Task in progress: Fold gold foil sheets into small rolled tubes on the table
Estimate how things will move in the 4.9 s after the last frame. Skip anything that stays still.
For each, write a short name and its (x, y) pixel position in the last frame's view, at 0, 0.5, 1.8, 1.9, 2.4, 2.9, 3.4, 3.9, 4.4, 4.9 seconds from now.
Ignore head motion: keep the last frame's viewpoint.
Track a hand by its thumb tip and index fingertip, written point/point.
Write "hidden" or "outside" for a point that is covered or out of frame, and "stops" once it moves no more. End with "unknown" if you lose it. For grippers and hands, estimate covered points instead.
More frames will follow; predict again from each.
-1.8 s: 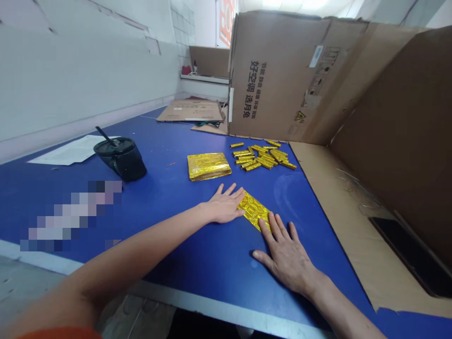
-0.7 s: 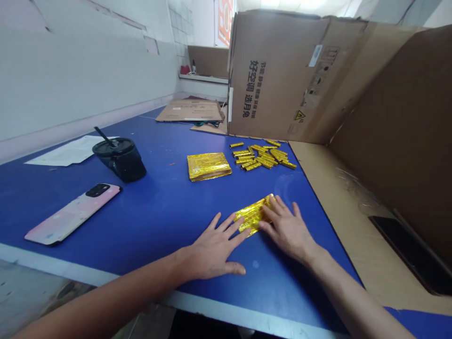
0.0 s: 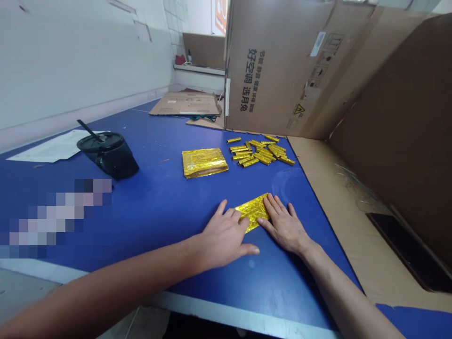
gold foil sheet with tan paper backing: (253, 213) (255, 207) (253, 207) (253, 208) (255, 209) (249, 216) (248, 219) (250, 216) (246, 263) (263, 224)
left hand: (261, 252)/(250, 224) (263, 233)/(257, 203) unknown
right hand: (258, 219)/(263, 198) (260, 222)/(264, 200) (264, 215)/(260, 215) (264, 216)/(261, 215) (260, 217)/(262, 217) (252, 235)/(245, 231) (252, 251)/(241, 244) (253, 250)/(243, 242) (260, 224)/(263, 233) (283, 203)/(285, 213)

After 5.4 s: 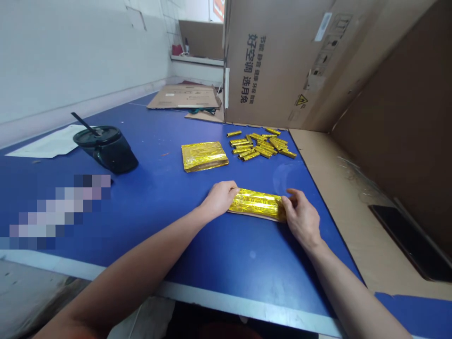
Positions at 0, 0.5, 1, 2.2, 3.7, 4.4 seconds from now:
left hand: (238, 190)/(238, 196) (234, 189)/(231, 193) (266, 230)/(257, 197) unknown
right hand: (283, 197)/(284, 193) (244, 230)/(252, 201) (246, 231)/(251, 200) (259, 223)/(266, 198) (230, 223)/(238, 195) (266, 211)/(264, 196)

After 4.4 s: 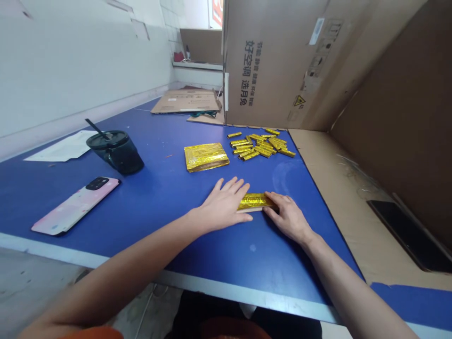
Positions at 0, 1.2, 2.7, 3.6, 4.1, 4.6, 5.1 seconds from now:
left hand: (253, 218)/(249, 187) (246, 220)/(252, 207) (234, 208)/(232, 208) (234, 209)/(233, 206) (233, 209)/(234, 206) (231, 208)/(232, 202) (246, 225)/(247, 215)
right hand: (266, 207)/(263, 193) (271, 227)/(265, 206) (269, 210)/(271, 216) (267, 209)/(270, 212) (266, 209)/(273, 212) stops

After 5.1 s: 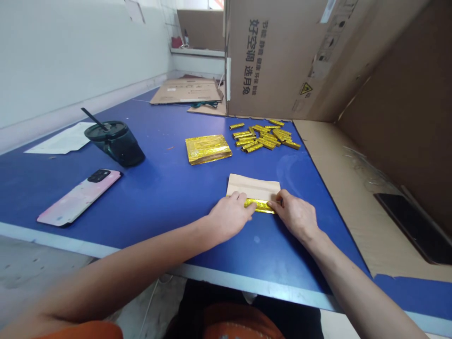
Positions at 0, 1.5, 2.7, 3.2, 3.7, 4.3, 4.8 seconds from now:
gold foil sheet with tan paper backing: (254, 195) (266, 200) (269, 205) (270, 205) (271, 200) (259, 203) (260, 204)
left hand: (250, 217)/(251, 208) (259, 207)/(257, 186) (265, 236)/(265, 211) (267, 244)/(265, 209) (265, 246)/(262, 213) (252, 209)/(253, 200) (251, 210)/(256, 197)
right hand: (272, 202)/(278, 202) (237, 271)/(245, 228) (263, 193)/(262, 181) (266, 193)/(265, 181) (257, 209)/(250, 194) (269, 204)/(270, 190) (272, 206)/(271, 193)

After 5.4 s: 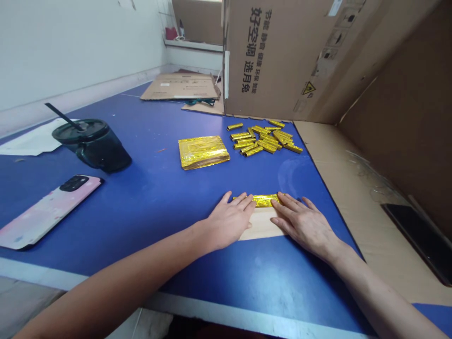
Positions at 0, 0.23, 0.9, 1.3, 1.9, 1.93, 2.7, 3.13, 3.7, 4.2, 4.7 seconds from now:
left hand: (251, 222)/(256, 203) (251, 221)/(256, 205) (254, 220)/(257, 205) (265, 249)/(255, 209) (253, 209)/(250, 213) (252, 209)/(251, 213) (249, 213)/(253, 209) (249, 214)/(255, 206) (265, 238)/(260, 204) (270, 257)/(267, 211) (270, 256)/(265, 208)
right hand: (276, 219)/(273, 202) (269, 218)/(268, 196) (273, 233)/(272, 201) (284, 234)/(275, 215) (283, 211)/(283, 220) (282, 211)/(283, 220) (280, 214)/(282, 206) (281, 216)/(272, 203) (281, 217)/(271, 203) (281, 216)/(272, 200) (269, 243)/(272, 207)

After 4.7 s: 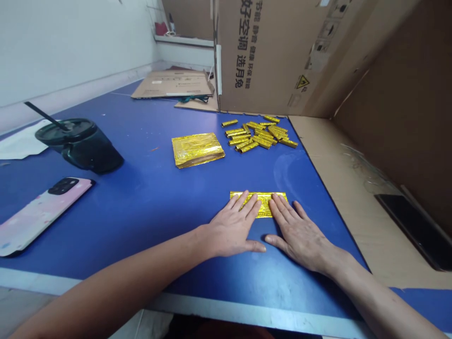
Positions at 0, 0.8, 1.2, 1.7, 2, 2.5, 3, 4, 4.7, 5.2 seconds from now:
left hand: (267, 251)/(261, 203) (266, 248)/(259, 201) (267, 248)/(258, 202) (267, 252)/(259, 202) (266, 251)/(257, 202) (259, 241)/(260, 203) (266, 248)/(258, 201) (247, 284)/(253, 230) (242, 283)/(251, 228) (239, 287)/(254, 233)
right hand: (265, 238)/(269, 203) (264, 237)/(271, 205) (264, 238)/(273, 205) (263, 237)/(272, 204) (262, 236)/(273, 204) (242, 238)/(251, 199) (260, 229)/(264, 197) unknown

